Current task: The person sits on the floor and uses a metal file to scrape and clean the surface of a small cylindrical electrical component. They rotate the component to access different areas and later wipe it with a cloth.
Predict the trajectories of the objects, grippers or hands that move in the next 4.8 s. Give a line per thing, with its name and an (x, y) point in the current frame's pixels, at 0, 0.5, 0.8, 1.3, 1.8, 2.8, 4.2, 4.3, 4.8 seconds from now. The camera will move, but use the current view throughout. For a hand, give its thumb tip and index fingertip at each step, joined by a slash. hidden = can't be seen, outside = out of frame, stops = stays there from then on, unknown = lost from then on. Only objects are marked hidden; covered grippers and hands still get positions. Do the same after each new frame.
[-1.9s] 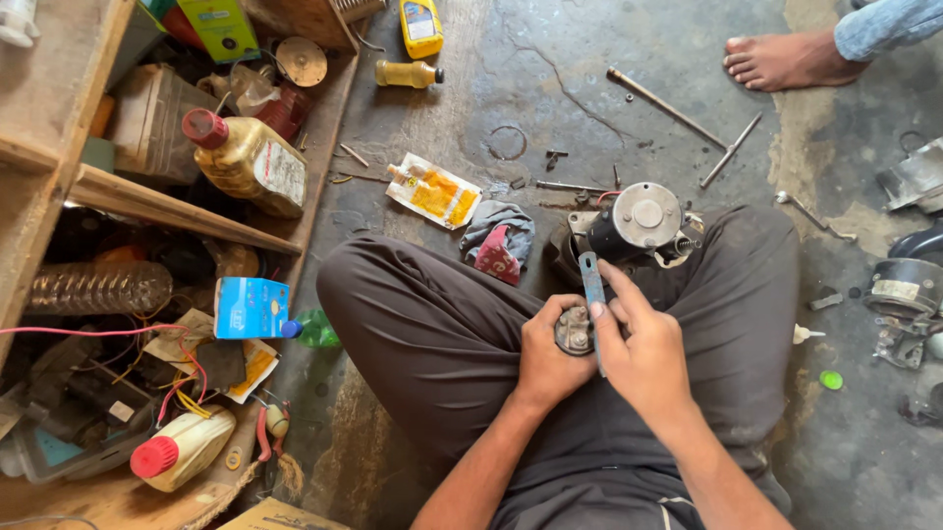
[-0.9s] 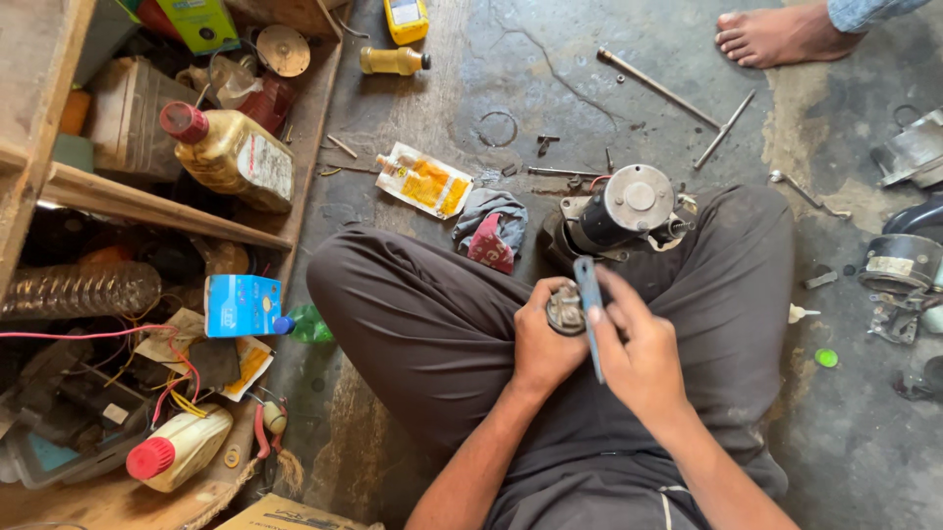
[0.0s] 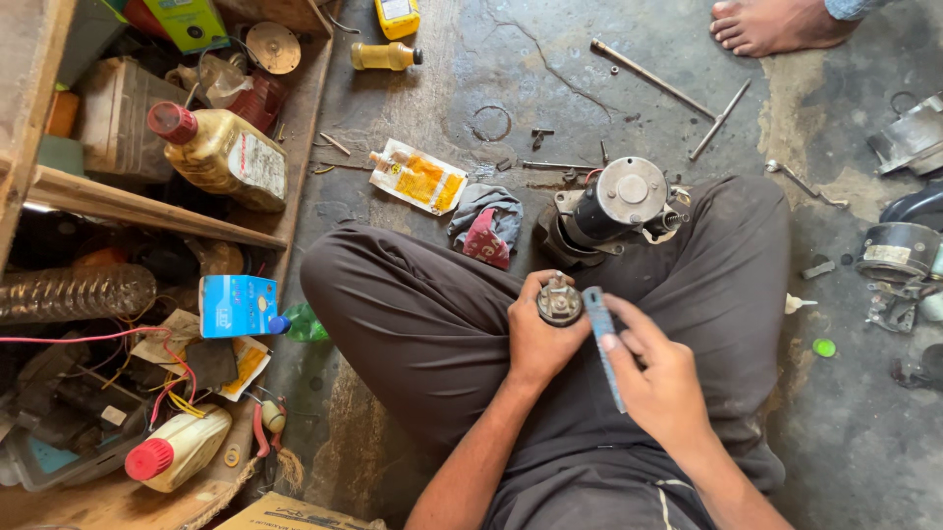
blue flat metal file blade: (607, 347) (603, 342) (598, 329) (597, 331) (601, 333) (596, 337) (603, 320) (602, 317) (601, 333)
left hand: (594, 305)/(564, 278) (599, 310)/(575, 283) (595, 308)/(573, 282) (592, 308)/(573, 280) (595, 303)/(563, 270) (584, 295)/(528, 243) (606, 316)/(549, 252) (606, 314)/(548, 250) (600, 312)/(540, 257)
right hand: (605, 336)/(605, 296) (604, 336)/(601, 297) (597, 321)/(596, 284) (597, 324)/(596, 285) (603, 328)/(603, 287) (595, 334)/(595, 290) (602, 305)/(601, 275) (600, 304)/(599, 274) (599, 322)/(596, 290)

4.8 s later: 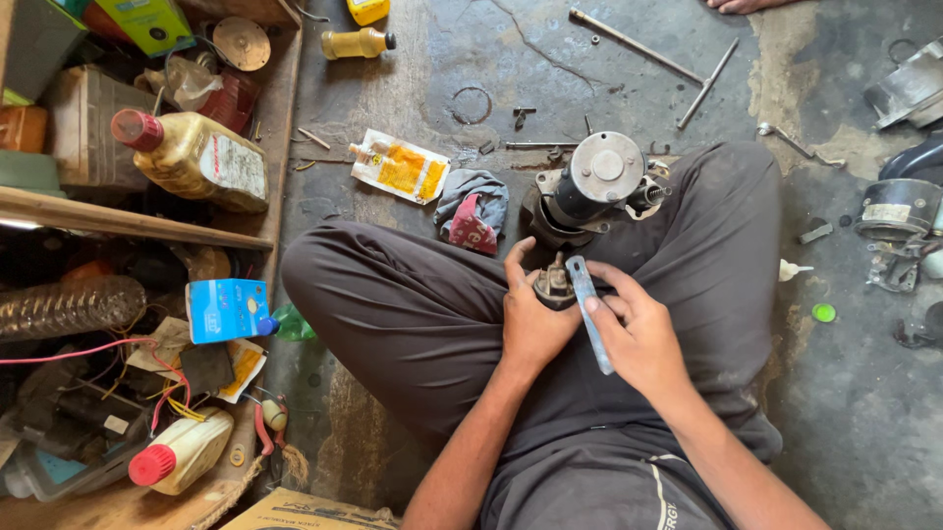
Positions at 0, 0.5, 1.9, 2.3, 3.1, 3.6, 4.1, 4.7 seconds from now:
blue flat metal file blade: (591, 314) (595, 316) (610, 315) (606, 313) (610, 306) (608, 314) stops
small black cylindrical solenoid: (554, 286) (559, 289) (565, 295) (569, 296) (574, 300) (577, 298) (580, 297) (590, 305)
left hand: (590, 293)/(526, 240) (592, 301)/(547, 252) (591, 312)/(564, 279) (598, 315)/(567, 281) (600, 314)/(567, 284) (602, 314)/(565, 259) (597, 319)/(557, 234) (606, 328)/(566, 241)
right hand: (588, 303)/(584, 271) (593, 307)/(601, 264) (611, 326)/(604, 300) (603, 320)/(599, 297) (605, 311)/(604, 288) (604, 323)/(603, 295) (599, 325)/(605, 303) (605, 333)/(610, 308)

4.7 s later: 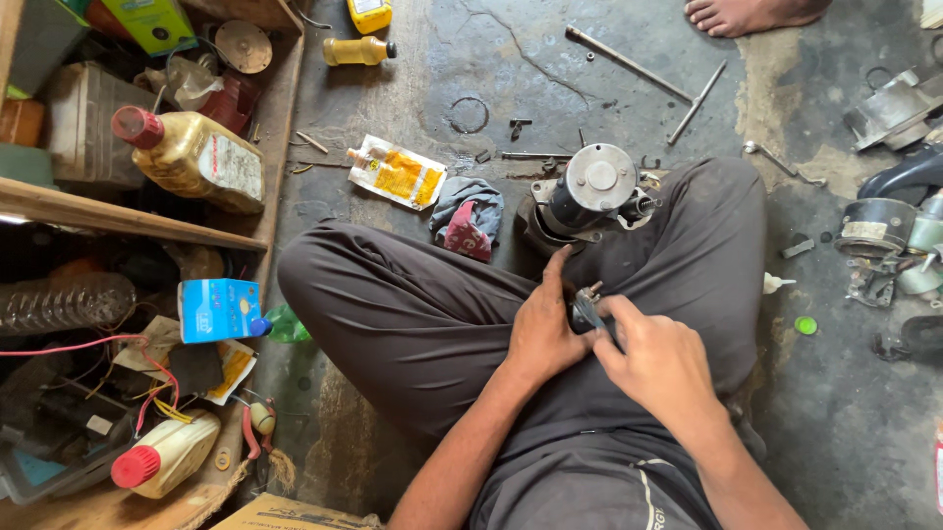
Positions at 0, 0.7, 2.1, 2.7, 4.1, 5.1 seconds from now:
left hand: (599, 331)/(561, 246) (593, 330)/(558, 241) (602, 325)/(564, 243) (598, 326)/(575, 248) (588, 335)/(585, 263) (598, 336)/(605, 265)

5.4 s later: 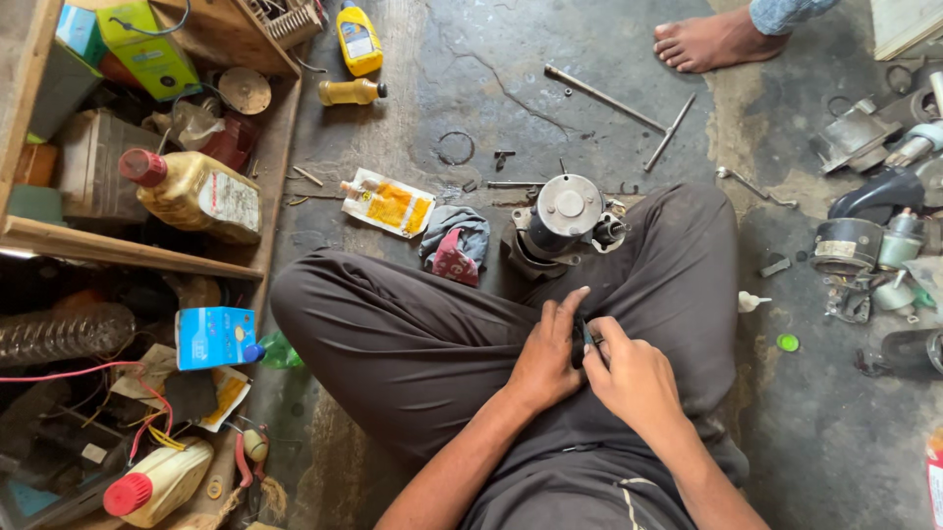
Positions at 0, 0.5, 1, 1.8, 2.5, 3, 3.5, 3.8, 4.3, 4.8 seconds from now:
blue flat metal file blade: (589, 342) (600, 343) (591, 348) (608, 349) (646, 334) (620, 358) (608, 344) (606, 338) (612, 345) (607, 335)
small black cylindrical solenoid: (579, 342) (568, 328) (578, 333) (569, 320) (572, 323) (579, 318) stops
left hand: (586, 358)/(584, 286) (579, 346)/(551, 272) (581, 353)/(573, 279) (582, 344)/(573, 300) (587, 342)/(565, 303) (592, 339)/(570, 302) (601, 328)/(570, 295) (604, 328)/(569, 295) (598, 330)/(570, 296) (604, 336)/(572, 298)
right hand: (589, 347)/(593, 333) (604, 356)/(607, 332) (592, 360)/(596, 344) (608, 338)/(613, 304) (641, 340)/(680, 308) (622, 371)/(626, 333) (606, 352)/(606, 324) (606, 348)/(603, 318) (611, 350)/(608, 323) (603, 339)/(602, 308)

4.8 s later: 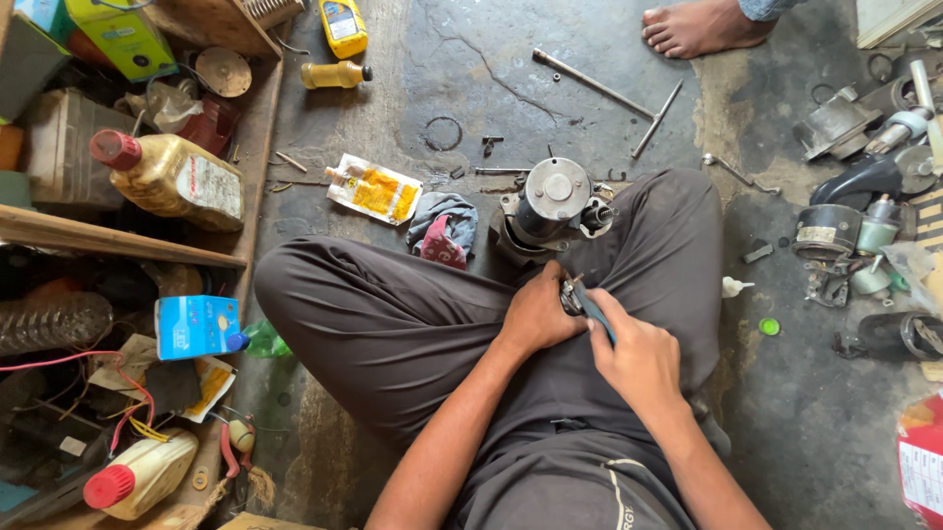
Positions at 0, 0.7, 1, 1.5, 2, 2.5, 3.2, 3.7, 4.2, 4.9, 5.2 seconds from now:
left hand: (593, 319)/(562, 282) (594, 311)/(564, 284) (596, 315)/(565, 283) (593, 325)/(566, 287) (583, 330)/(552, 260) (580, 330)/(554, 263) (587, 322)/(552, 260) (586, 320)/(552, 261) (585, 317)/(549, 262) (588, 312)/(561, 281) (585, 313)/(561, 282)

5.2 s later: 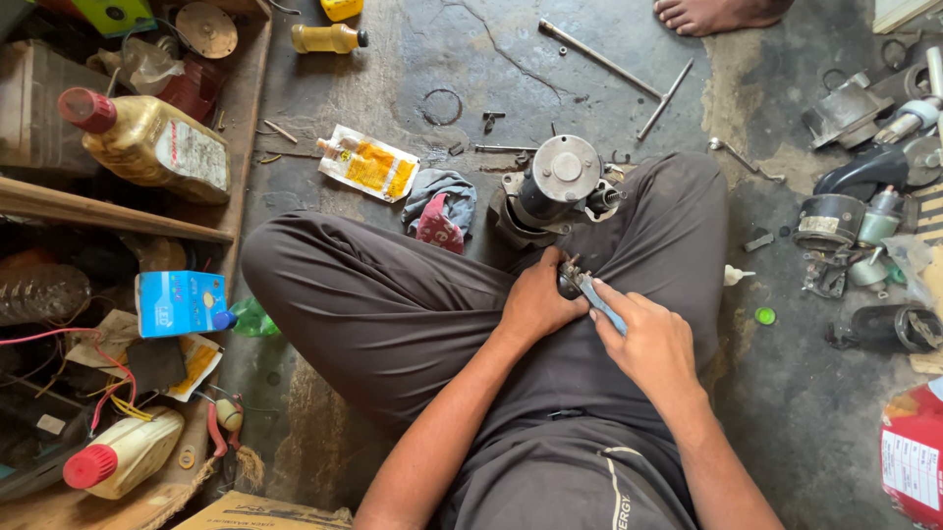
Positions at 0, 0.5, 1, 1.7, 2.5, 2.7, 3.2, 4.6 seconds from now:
blue flat metal file blade: (604, 306) (599, 299) (600, 297) (594, 292) (603, 286) (599, 289) (598, 297) (591, 303)
left hand: (589, 294)/(564, 261) (589, 294)/(562, 256) (589, 297)/(563, 260) (580, 297)/(561, 259) (577, 313)/(584, 266) stops
right hand: (595, 313)/(595, 282) (596, 302)/(596, 277) (594, 301)/(590, 276) (605, 307)/(594, 278) (620, 300)/(598, 281) (614, 303)/(593, 282) (614, 308)/(594, 291) (603, 317)/(593, 297)

